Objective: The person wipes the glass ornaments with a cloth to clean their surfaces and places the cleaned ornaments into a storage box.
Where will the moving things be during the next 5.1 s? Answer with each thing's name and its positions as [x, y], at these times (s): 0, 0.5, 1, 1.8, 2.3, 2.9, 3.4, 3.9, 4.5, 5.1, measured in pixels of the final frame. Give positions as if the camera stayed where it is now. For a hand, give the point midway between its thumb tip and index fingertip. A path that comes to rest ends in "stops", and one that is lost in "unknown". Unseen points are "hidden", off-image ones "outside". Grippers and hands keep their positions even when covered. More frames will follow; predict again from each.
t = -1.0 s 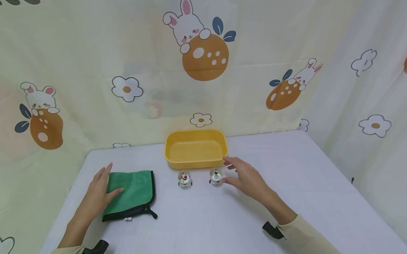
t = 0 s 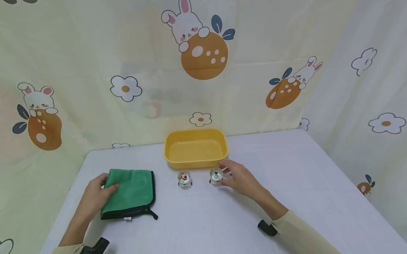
green cloth with black trim: [130, 193] [127, 181] [134, 168] [147, 166] [176, 163] [186, 165] stops
small snow globe with white figure: [216, 177] [215, 177] [216, 177] [212, 169] [202, 161] [203, 160] [200, 158] stops
left hand: [127, 179] [124, 165] [130, 154] [145, 153] [176, 155] [192, 153] [194, 152] [189, 154] [192, 157] [193, 159]
right hand: [224, 172] [222, 174] [221, 175] [215, 168] [202, 160] [204, 159] [199, 158] [206, 155] stops

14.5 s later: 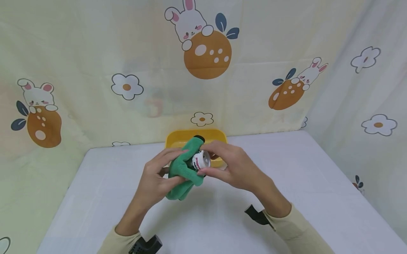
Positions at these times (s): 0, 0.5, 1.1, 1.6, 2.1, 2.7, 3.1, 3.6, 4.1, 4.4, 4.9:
green cloth with black trim: [184, 169] [186, 173] [188, 175] [188, 173] [185, 167] [186, 169] [187, 172] [187, 175] [186, 178] [186, 179] [189, 177]
right hand: [206, 163] [208, 164] [207, 162] [208, 157] [208, 158] [207, 159] [206, 160] [206, 167] [205, 170] [205, 171] [206, 162]

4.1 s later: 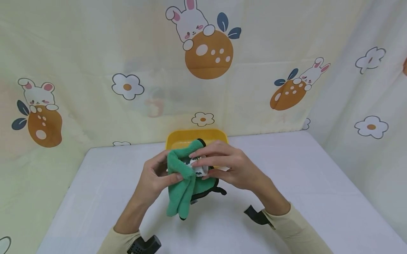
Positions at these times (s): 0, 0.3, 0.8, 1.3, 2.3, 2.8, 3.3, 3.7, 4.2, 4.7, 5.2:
green cloth with black trim: [187, 179] [186, 179] [189, 178] [189, 175] [188, 176] [189, 178] [188, 172] [188, 168] [185, 168] [187, 171] [189, 170]
small snow globe with white figure: [196, 167] [196, 167] [201, 164] [203, 162] [197, 161] [197, 162] [202, 159] [201, 157] [200, 157] [200, 156] [191, 150]
right hand: [206, 172] [206, 172] [207, 163] [210, 161] [210, 162] [208, 162] [211, 159] [211, 155] [210, 156] [211, 153] [203, 156]

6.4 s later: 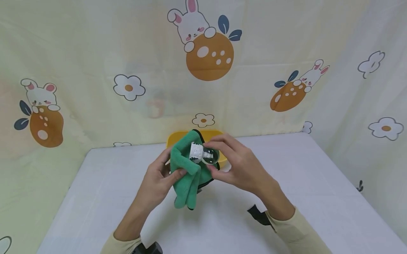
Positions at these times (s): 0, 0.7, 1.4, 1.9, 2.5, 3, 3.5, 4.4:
green cloth with black trim: [188, 170] [186, 165] [185, 162] [183, 162] [184, 167] [186, 168] [190, 178] [160, 187]
small snow globe with white figure: [204, 154] [200, 154] [203, 151] [199, 153] [198, 158] [199, 159] [201, 162] [205, 146]
left hand: [193, 156] [190, 155] [190, 156] [188, 153] [188, 152] [190, 155] [195, 161] [165, 171]
right hand: [214, 155] [211, 161] [212, 154] [208, 158] [208, 163] [210, 163] [209, 164] [211, 143]

